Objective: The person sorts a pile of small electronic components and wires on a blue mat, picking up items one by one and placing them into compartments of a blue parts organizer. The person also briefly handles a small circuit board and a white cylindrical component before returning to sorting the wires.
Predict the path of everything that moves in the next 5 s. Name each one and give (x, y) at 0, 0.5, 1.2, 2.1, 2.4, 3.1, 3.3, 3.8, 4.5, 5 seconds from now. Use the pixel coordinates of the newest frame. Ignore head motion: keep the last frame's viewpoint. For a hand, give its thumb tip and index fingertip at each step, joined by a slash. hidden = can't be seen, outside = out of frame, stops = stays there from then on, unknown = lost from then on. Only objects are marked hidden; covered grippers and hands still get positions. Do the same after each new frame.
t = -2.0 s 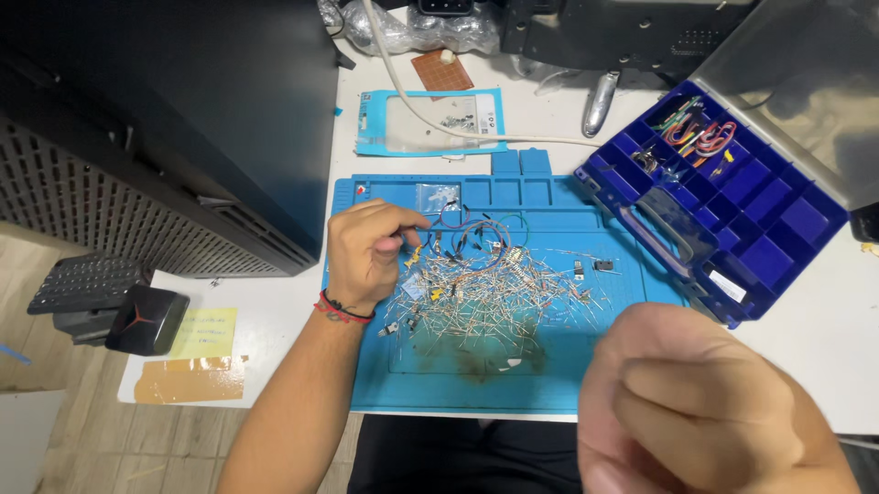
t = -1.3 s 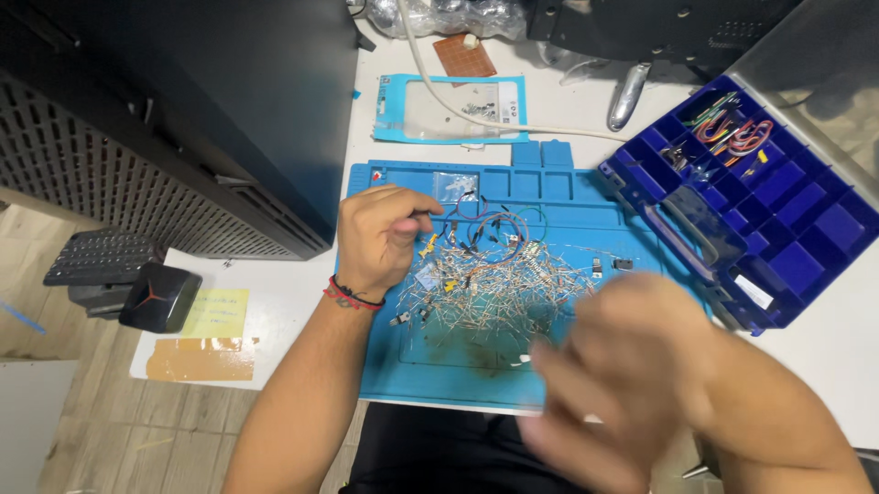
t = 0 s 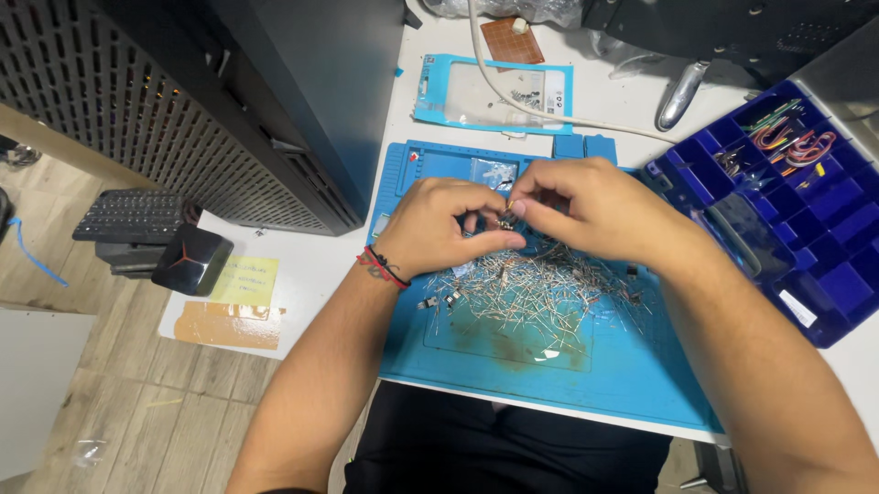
small yellow components with metal leads: (507, 217) (528, 203) (526, 185) (534, 176) (536, 173) (546, 184) (550, 184) (535, 200) (521, 190) (528, 197)
left hand: (517, 237)/(505, 214) (516, 225)/(523, 210) (519, 210)/(530, 206) (527, 211)/(539, 212) (523, 211)/(539, 212) (523, 208)/(545, 217) (521, 208)/(538, 211) (529, 213)/(532, 231) (516, 197)/(522, 215) (526, 209)/(528, 221)
right hand: (519, 206)/(521, 212) (524, 208)/(522, 202) (505, 212)/(495, 186) (521, 183)/(520, 193) (521, 180)/(526, 192) (530, 203)/(526, 194) (532, 202)/(531, 193) (541, 215)/(524, 203) (536, 177)/(536, 180) (537, 196)/(535, 190)

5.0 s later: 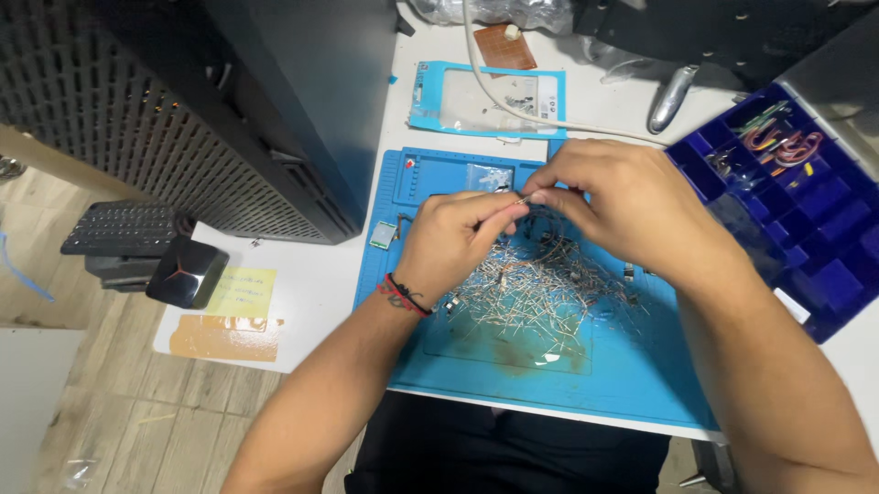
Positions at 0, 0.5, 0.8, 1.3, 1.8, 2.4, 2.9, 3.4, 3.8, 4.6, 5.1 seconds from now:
small yellow components with metal leads: (525, 199) (866, 127) (827, 160) (821, 164) (830, 169) (806, 178) stops
orange jumper wire: hidden hidden hidden hidden hidden hidden hidden hidden hidden (539, 215) (564, 228)
left hand: (522, 211)/(523, 222) (529, 217)/(535, 182) (524, 220)/(529, 188) (523, 217)/(528, 193) (522, 216)/(529, 193) (522, 218)/(529, 197) (516, 214)/(521, 189) (481, 196)/(447, 130) (424, 207)/(298, 166) (480, 250)/(466, 247) (541, 247)/(549, 241)
right hand: (532, 197)/(529, 191) (843, 124)/outside (823, 166)/(847, 159) (829, 164)/(840, 150) (845, 164)/(864, 143) outside (782, 154)/(796, 81) (605, 249)/(582, 165) (531, 269)/(519, 232) (557, 223)/(565, 227) (591, 216)/(589, 224)

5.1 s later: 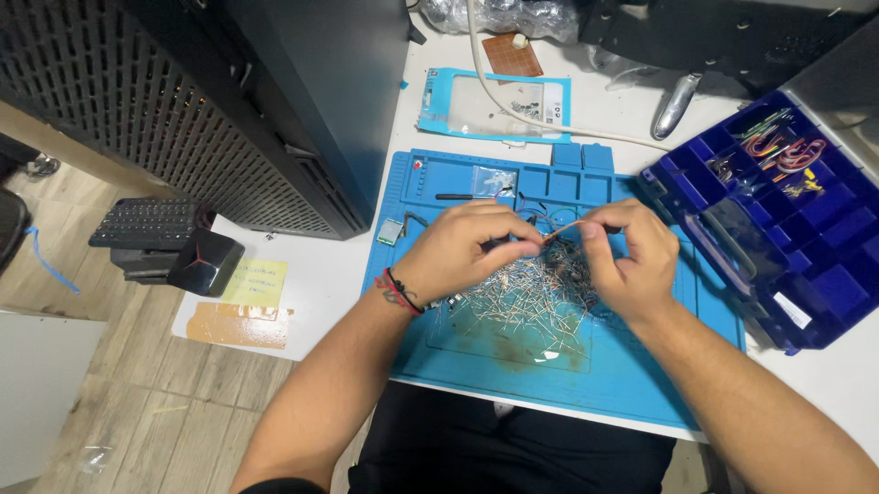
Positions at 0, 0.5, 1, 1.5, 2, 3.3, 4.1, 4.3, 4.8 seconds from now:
orange jumper wire: (560, 229) (568, 235) (512, 211) (559, 234) (539, 224) (553, 248) (540, 257) (543, 249) (546, 233)
left hand: (537, 246)/(545, 240) (546, 268)/(561, 262) (482, 176)/(493, 157) (530, 247)/(550, 238) (530, 216)/(541, 197) (545, 256)/(559, 248) (534, 266)/(537, 249) (540, 259)/(543, 240) (538, 232)/(547, 226)
right hand: (587, 219)/(586, 226) (588, 216)/(590, 214) (538, 248)/(535, 248) (581, 223)/(573, 224) (544, 241)/(539, 240) (563, 245)/(543, 238) (545, 260)/(546, 254) (551, 250)/(552, 246) (562, 226)/(555, 221)

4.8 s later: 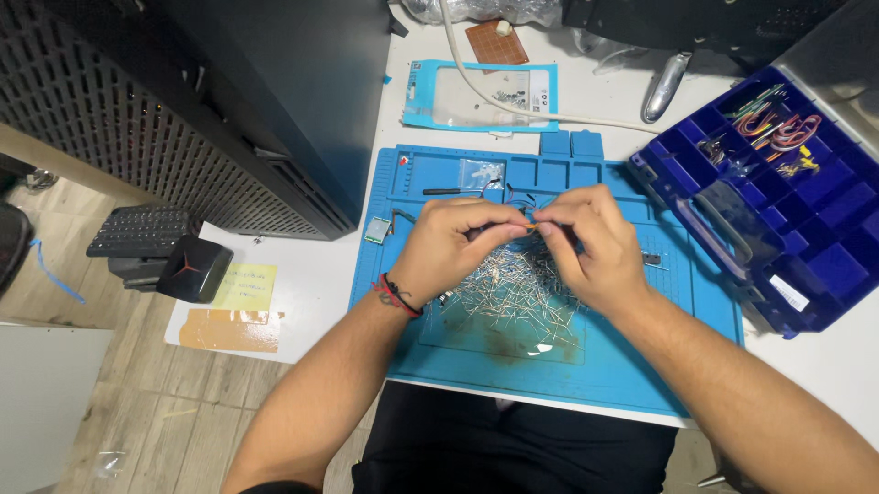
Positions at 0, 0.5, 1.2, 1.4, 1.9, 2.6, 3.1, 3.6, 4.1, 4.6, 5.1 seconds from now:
orange jumper wire: (530, 225) (534, 225) (528, 239) (527, 243) (532, 227) (603, 177) (707, 148) hidden hidden hidden hidden
left hand: (521, 226)/(530, 219) (522, 225)/(526, 219) (525, 239)/(528, 233) (526, 240)/(529, 237) (525, 227)/(532, 213) (528, 237)/(527, 198) (524, 233)/(519, 215) (515, 223)/(511, 212) (483, 194)/(488, 168) (343, 156)/(376, 130) (413, 161)/(413, 133)
right hand: (547, 218)/(539, 213) (543, 224)/(538, 215) (526, 245)/(539, 242) (525, 250)/(539, 245) (541, 230)/(543, 229) (624, 175)/(623, 166) (717, 145)/(722, 133) (717, 151)/(712, 147) (709, 156)/(716, 151) (705, 147)/(722, 143) (723, 147)/(713, 141)

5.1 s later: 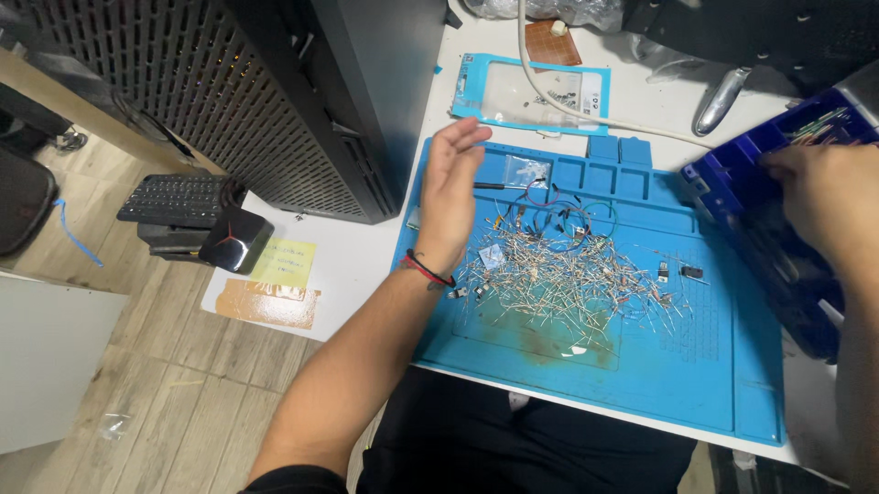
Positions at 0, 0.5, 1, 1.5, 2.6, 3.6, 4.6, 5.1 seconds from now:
dark jumper wire: hidden hidden (595, 217) (594, 227) (589, 221) (606, 237) (594, 230) (592, 228)
left hand: (475, 150)/(475, 122) (504, 182)/(523, 157) (523, 206)/(558, 177) (585, 228)/(592, 223) (588, 225)/(597, 204) (592, 251)/(607, 240) (588, 230)/(602, 213) (586, 232)/(603, 225)
right hand: (778, 166)/(767, 159) (751, 167)/(749, 156) (604, 212)/(611, 216) (602, 226)/(604, 228) (586, 224)/(584, 219) (621, 227)/(610, 223) (590, 234)/(611, 234) (592, 231)/(594, 220)

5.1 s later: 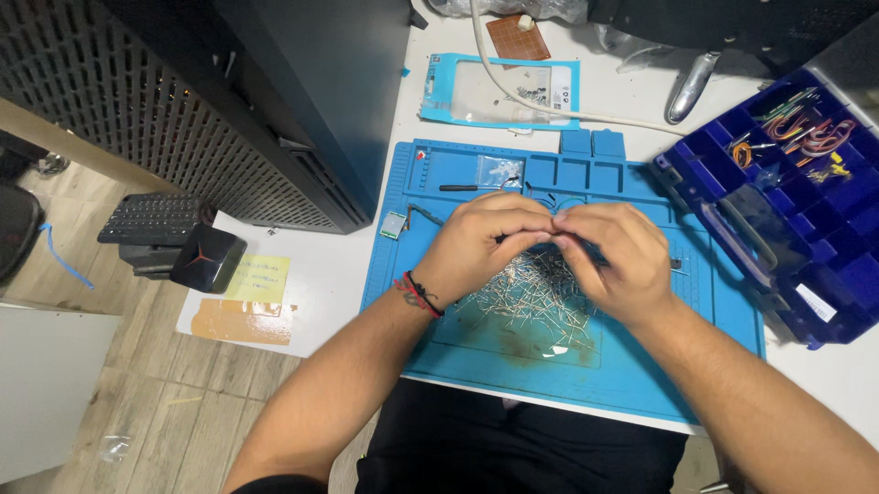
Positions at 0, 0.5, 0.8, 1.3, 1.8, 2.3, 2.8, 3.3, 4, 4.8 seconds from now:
dark jumper wire: (554, 228) (545, 248) (560, 231) (579, 200) (547, 250) (535, 265) (638, 188) (752, 148) hidden hidden
left hand: (550, 232)/(565, 224) (541, 258)/(549, 249) (514, 248)/(496, 182) (433, 425)/outside (541, 271)/(539, 248) (525, 277)/(535, 265) (530, 286)/(527, 266) (531, 292)/(529, 268) (516, 292)/(515, 272) (437, 275)/(439, 265)
right hand: (554, 231)/(555, 221) (563, 240)/(552, 242) (573, 228)/(575, 228) (590, 203)/(594, 199) (550, 247)/(549, 246) (537, 271)/(534, 268) (651, 194)/(649, 185) (763, 151)/(763, 153) (742, 156)/(733, 160) (740, 149)/(748, 149)

